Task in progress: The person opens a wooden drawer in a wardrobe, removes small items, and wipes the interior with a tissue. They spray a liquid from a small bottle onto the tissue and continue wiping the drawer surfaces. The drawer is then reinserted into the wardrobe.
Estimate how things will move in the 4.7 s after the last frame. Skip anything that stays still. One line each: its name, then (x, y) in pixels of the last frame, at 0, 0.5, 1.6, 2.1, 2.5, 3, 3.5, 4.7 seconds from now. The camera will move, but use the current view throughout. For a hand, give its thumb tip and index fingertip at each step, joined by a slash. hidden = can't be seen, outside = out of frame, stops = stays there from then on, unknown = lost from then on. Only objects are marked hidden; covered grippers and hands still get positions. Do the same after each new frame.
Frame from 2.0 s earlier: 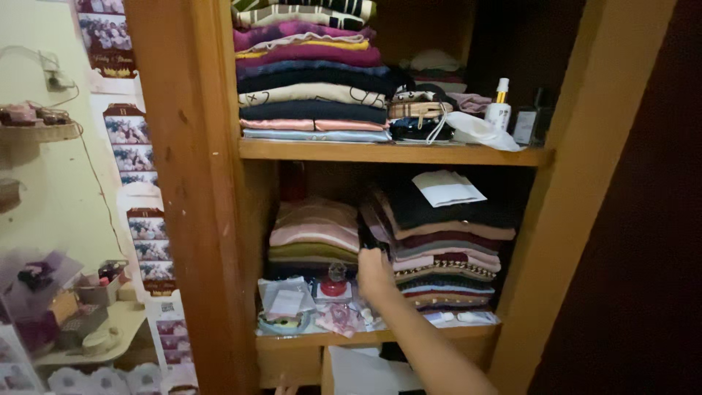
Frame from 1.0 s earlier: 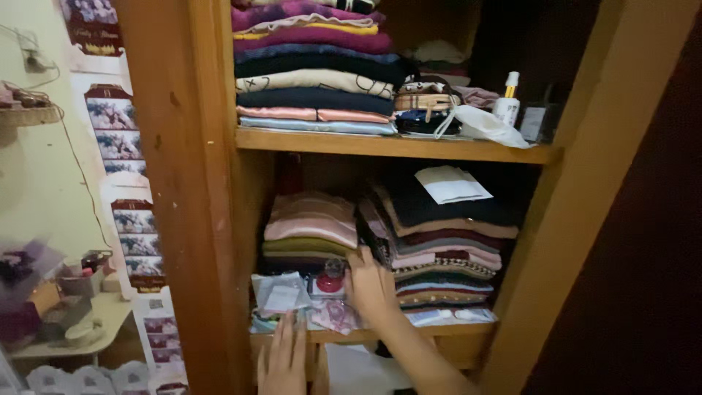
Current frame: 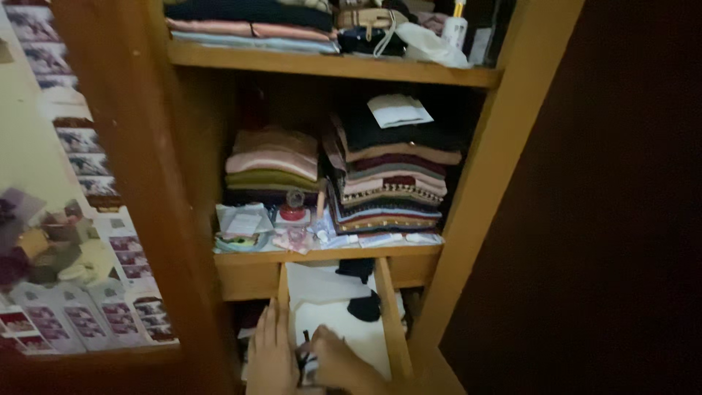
black ribbon hair tie: (306, 351) (321, 344) (313, 230) stops
white sheet of paper: (325, 284) (325, 284) (315, 289) (299, 251) (267, 201) (262, 217) stops
left hand: (288, 342)/(281, 305) (287, 339)/(279, 310) (293, 349)/(279, 311) (292, 344)/(286, 313) (293, 331)/(287, 314) (300, 348)/(276, 299) (308, 342)/(292, 294) (308, 344)/(295, 295)
right hand: (316, 368)/(309, 358) (332, 345)/(335, 336) (336, 323)/(334, 308) (322, 255)/(315, 242) (271, 239)/(252, 223) (335, 292)/(344, 244) (384, 335)/(392, 291) (364, 303)/(365, 298)

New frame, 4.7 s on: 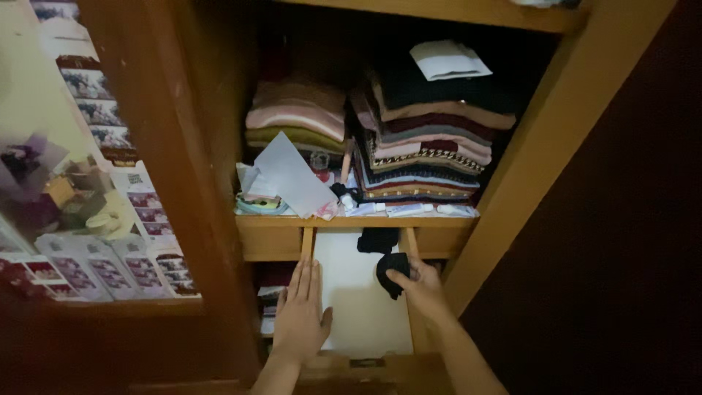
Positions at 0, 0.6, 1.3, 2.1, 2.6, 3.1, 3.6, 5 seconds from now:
rolled black sock: (393, 272) (288, 170) (294, 188) stops
folded black sock: (377, 239) (377, 239) (369, 240) (353, 268) (343, 256) (279, 251) (275, 220) hidden
left hand: (329, 310)/(316, 260) (329, 302)/(312, 260) (329, 313)/(313, 261) (328, 316)/(312, 272) (318, 251)/(326, 246) (286, 242)/(285, 241) (278, 218)/(254, 214) (381, 51)/outside
right hand: (389, 271)/(389, 265) (300, 183)/(298, 168) (375, 256)/(383, 223) (359, 268)/(357, 264) (357, 249)/(352, 237) (336, 238)/(335, 233) (352, 236)/(347, 235) (452, 79)/outside

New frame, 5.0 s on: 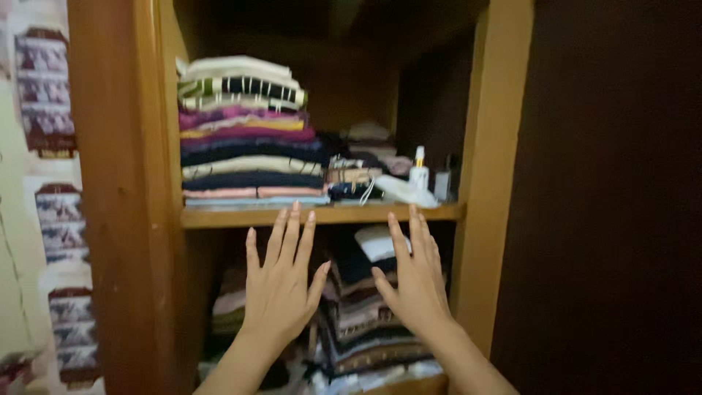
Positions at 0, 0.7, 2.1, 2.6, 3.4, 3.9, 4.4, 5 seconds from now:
white tissue: (406, 191) (391, 181) (290, 309) outside outside outside outside outside
small white spray bottle with gold collar: (419, 173) (419, 173) (413, 304) outside outside outside outside outside
left hand: (327, 266)/(309, 215) (356, 223)/(348, 186) (292, 347)/(275, 322) outside outside outside outside outside
right hand: (376, 272)/(393, 214) (397, 192)/(406, 191) (410, 326)/(426, 302) outside outside outside outside outside

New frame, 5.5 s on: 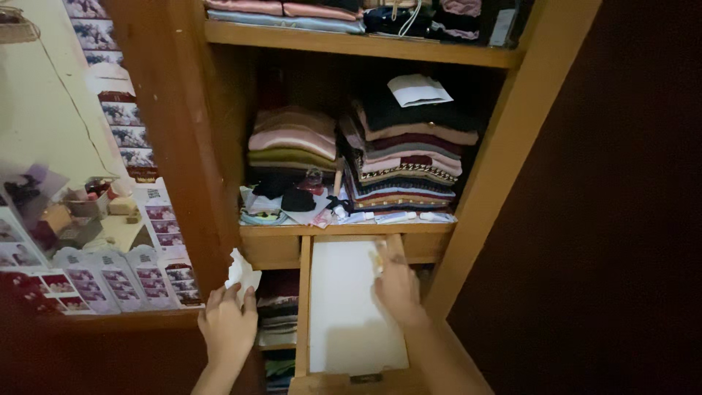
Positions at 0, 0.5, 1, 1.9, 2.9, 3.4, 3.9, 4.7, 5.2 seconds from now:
white tissue: (242, 273) (239, 271) (260, 272) (257, 276) (303, 276) (355, 298) (374, 261) (384, 244) (319, 249)
small white spray bottle with gold collar: (378, 264) (428, 310) (421, 294) (442, 317) (385, 302) (334, 311) (285, 276) (292, 277) (291, 277)
left hand: (250, 291)/(237, 286) (246, 289)/(235, 285) (262, 290)/(254, 287) (259, 293)/(251, 291) (301, 282)/(300, 278) (331, 285)/(347, 291) (300, 273)/(279, 276) (312, 286)/(282, 267) (309, 286)/(283, 268)
right hand: (383, 277)/(379, 237) (423, 323)/(419, 285) (419, 310)/(417, 270) (443, 335)/(433, 292) (376, 308)/(394, 268) (364, 294)/(352, 276) (362, 271)/(370, 263) (366, 262)/(371, 241) (328, 273)/(311, 253)

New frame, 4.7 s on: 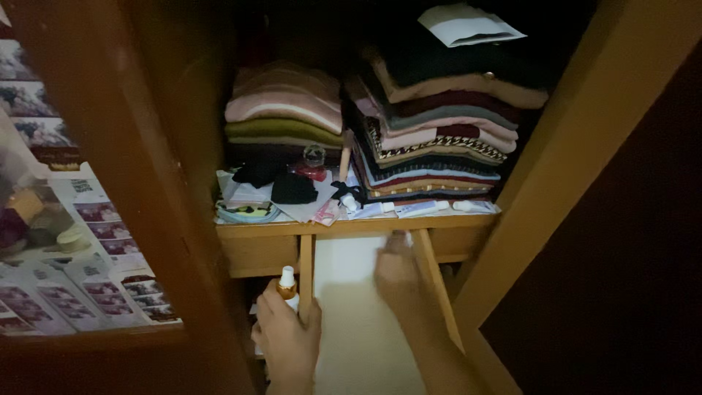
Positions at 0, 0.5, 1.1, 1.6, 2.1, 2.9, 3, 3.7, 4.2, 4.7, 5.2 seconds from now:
white tissue: (404, 240) (323, 251) (347, 248) (397, 247) (386, 267) (330, 293) (345, 256) (360, 260) (358, 307) (389, 265) (393, 264)
right hand: (382, 264)/(387, 236) (336, 281)/(314, 255) (331, 275)/(339, 253) (373, 261)/(375, 237) (350, 291)/(345, 264) (341, 308)/(335, 304) (352, 277)/(346, 271) (363, 280)/(356, 276) (369, 329)/(358, 327) (395, 292)/(387, 285) (411, 388)/(412, 386)

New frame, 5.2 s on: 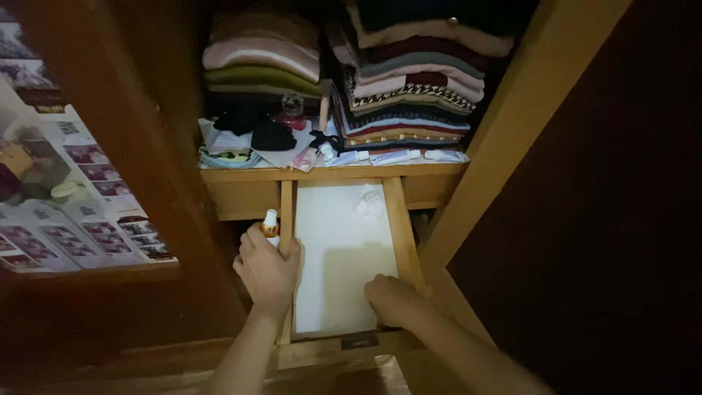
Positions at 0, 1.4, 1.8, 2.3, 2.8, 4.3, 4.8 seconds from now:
white tissue: (369, 202) (369, 202) hidden hidden hidden (386, 221) (371, 207)
small white spray bottle with gold collar: (271, 232) (274, 240) (260, 200) (242, 151) (245, 156) (277, 230) (278, 227)
left hand: (296, 241)/(263, 226) (298, 246)/(264, 235) (274, 201)/(251, 195) (255, 158)/(233, 140) (258, 167)/(237, 152) (293, 242)/(263, 225) (296, 241)/(266, 227)
right hand: (384, 309)/(384, 308) (365, 259)/(363, 255) (346, 186)/(345, 186) (324, 131)/(325, 130) (317, 128)/(321, 129) (378, 238)/(378, 237) (371, 218)/(371, 218)

